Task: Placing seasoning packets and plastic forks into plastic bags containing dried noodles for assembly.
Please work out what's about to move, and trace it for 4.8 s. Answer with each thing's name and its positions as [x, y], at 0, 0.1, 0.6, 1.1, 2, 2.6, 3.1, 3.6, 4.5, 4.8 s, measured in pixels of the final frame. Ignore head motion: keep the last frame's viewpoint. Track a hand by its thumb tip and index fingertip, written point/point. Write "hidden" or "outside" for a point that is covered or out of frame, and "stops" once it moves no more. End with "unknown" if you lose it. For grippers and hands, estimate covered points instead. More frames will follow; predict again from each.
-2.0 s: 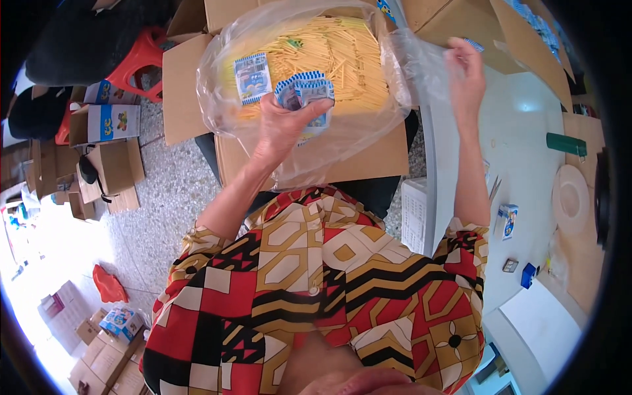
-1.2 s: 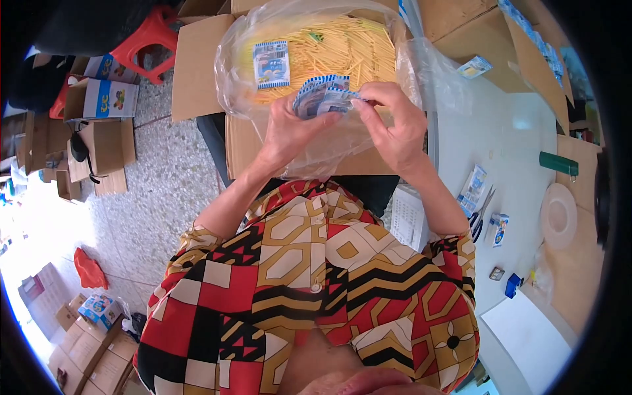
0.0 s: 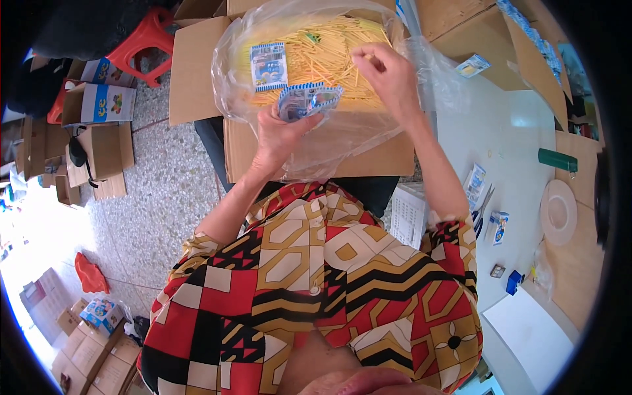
blue and white plastic packet: [325, 99] [318, 95] [295, 87] [302, 86] [311, 91] [344, 101] [337, 107] [343, 98] [474, 78] [487, 87]
blue and white plastic packet: [294, 104] [287, 101] [263, 94] [266, 91] [280, 96] [315, 101] [315, 103] [314, 97] [357, 100] [349, 97]
bunch of yellow sticks: hidden hidden hidden hidden [358, 74] [396, 75] [365, 92] [356, 87] [478, 88] [488, 96]
left hand: [318, 115]/[314, 101] [312, 111]/[308, 95] [289, 104]/[283, 87] [293, 102]/[288, 84] [308, 108]/[303, 91] [339, 116]/[335, 101] [335, 120]/[330, 107] [341, 113]/[337, 97] [364, 99]/[363, 93] [356, 97]/[356, 89]
right hand: [353, 68]/[353, 62] [350, 48]/[349, 43] [329, 29]/[328, 28] [327, 31]/[326, 29] [348, 82]/[348, 80] [378, 89]/[376, 83] [354, 106]/[355, 98] [369, 80]/[356, 79] [483, 93]/[484, 81] [493, 94]/[492, 85]

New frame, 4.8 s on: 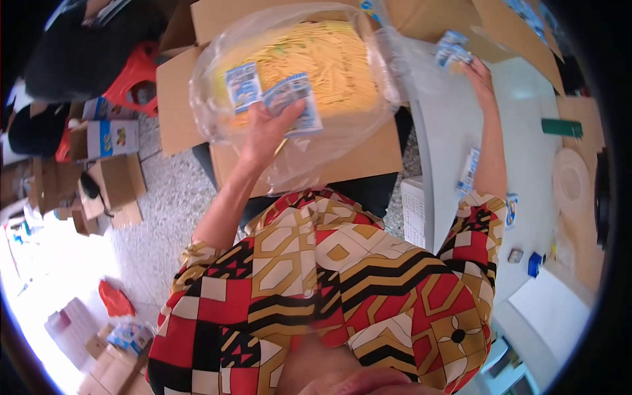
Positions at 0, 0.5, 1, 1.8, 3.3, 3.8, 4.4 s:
blue and white plastic packet: [453, 56] [435, 52] stops
blue and white plastic packet: [293, 105] [277, 120] [262, 108] [224, 117] [233, 107] [240, 111] [238, 115]
left hand: [299, 103]/[299, 95] [287, 121]/[286, 116] [270, 116]/[266, 117] [231, 120]/[232, 114] [236, 108]/[241, 103] [243, 113]/[247, 108] [241, 117]/[245, 111]
right hand: [460, 62]/[458, 53] [407, 59]/[409, 38] [269, 101]/[264, 93] [271, 121]/[272, 117] [276, 46]/[285, 43] [286, 54]/[282, 44] [294, 53]/[299, 52]

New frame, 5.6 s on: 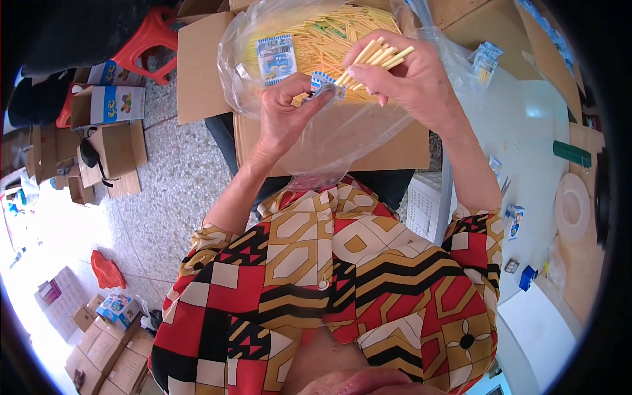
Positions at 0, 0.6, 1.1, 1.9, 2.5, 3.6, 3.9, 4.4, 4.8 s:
blue and white plastic packet: [325, 87] [329, 101] [338, 104] [331, 98] [341, 94] [333, 91] [333, 93] [338, 96] [337, 100]
bunch of yellow sticks: [373, 63] [372, 66] [378, 67] [387, 65] [378, 70] [397, 63] [387, 68] [381, 74] [376, 79]
left hand: [327, 97]/[325, 92] [326, 107]/[335, 93] [331, 108]/[344, 93] [333, 105]/[322, 105] [337, 110]/[329, 103] [332, 102]/[321, 99] [334, 101]/[322, 98] [335, 105]/[331, 93] [335, 103]/[336, 94]
right hand: [356, 70]/[349, 66] [356, 73]/[352, 73] [361, 75]/[357, 72] [373, 68]/[366, 65] [362, 75]/[354, 69] [377, 68]/[370, 60] [367, 76]/[359, 66] [362, 85]/[360, 78] [358, 93]/[355, 83]

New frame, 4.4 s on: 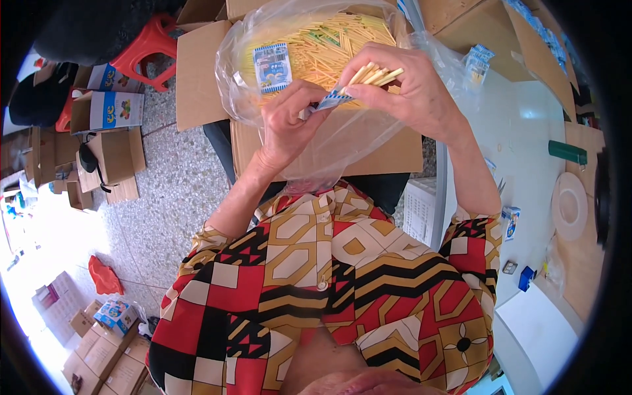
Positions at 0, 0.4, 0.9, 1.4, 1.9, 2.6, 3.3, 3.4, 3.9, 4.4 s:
blue and white plastic packet: [332, 100] [332, 103] [331, 96] [344, 91] [347, 81] [518, 97] [499, 89] [495, 87] [486, 75] [480, 76]
bunch of yellow sticks: [371, 77] [366, 82] [368, 72] [366, 57] [348, 92] hidden hidden hidden hidden hidden
left hand: [329, 108]/[326, 97] [330, 107]/[330, 98] [338, 104]/[339, 89] [341, 95]/[344, 80] [319, 70]/[333, 65] [409, 82]/[418, 70] [389, 94]/[396, 91] [384, 95]/[391, 92] [276, 63]/[262, 53] [274, 66]/[247, 53]
right hand: [354, 88]/[351, 81] [350, 96]/[347, 86] [354, 84]/[349, 74] [360, 57]/[342, 59] [367, 69]/[342, 39] [519, 100]/[514, 87] [497, 90]/[508, 84] [490, 89]/[503, 82] [484, 83]/[495, 75] [505, 98]/[510, 92]

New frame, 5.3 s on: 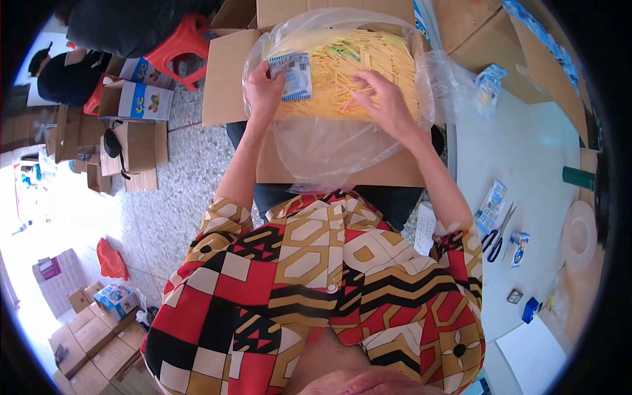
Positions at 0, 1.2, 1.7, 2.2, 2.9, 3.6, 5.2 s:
small stack of blue and white plastic packets: [290, 76] [307, 69] [308, 76] [321, 88] [343, 106] [351, 119] [341, 113]
left hand: [285, 76]/[276, 70] [293, 81]/[288, 69] [300, 77]/[301, 68] [319, 79]/[338, 75] [361, 115]/[369, 107] [360, 110]/[374, 115] [354, 127]/[350, 108]
right hand: [358, 94]/[355, 76] [310, 71]/[309, 60] [312, 89]/[302, 80] [328, 103]/[320, 101] [358, 90]/[358, 85] [365, 101]/[369, 95] [364, 125]/[368, 109]

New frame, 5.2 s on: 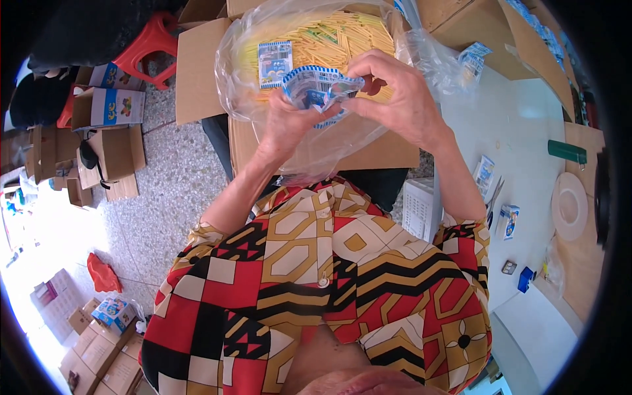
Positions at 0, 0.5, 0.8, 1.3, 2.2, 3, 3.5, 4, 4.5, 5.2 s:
small stack of blue and white plastic packets: [319, 94] [316, 92] [323, 100] [324, 108] [169, 203] [204, 147] [311, 53] [310, 57] [313, 60] [340, 63]
left hand: [337, 105]/[331, 84] [339, 111]/[329, 86] [338, 119]/[332, 101] [342, 123]/[339, 104] [213, 222]/[204, 178] [246, 158]/[227, 113] [329, 62]/[319, 47] [330, 64]/[320, 51] [332, 69]/[322, 55] [358, 74]/[346, 56]
right hand: [349, 100]/[353, 82] [361, 101]/[359, 90] [356, 119]/[354, 111] [360, 108]/[354, 101] [183, 248]/[169, 240] [209, 192]/[194, 189] [365, 27]/[365, 24] [349, 36]/[352, 28] [356, 33]/[350, 28] [398, 79]/[404, 80]

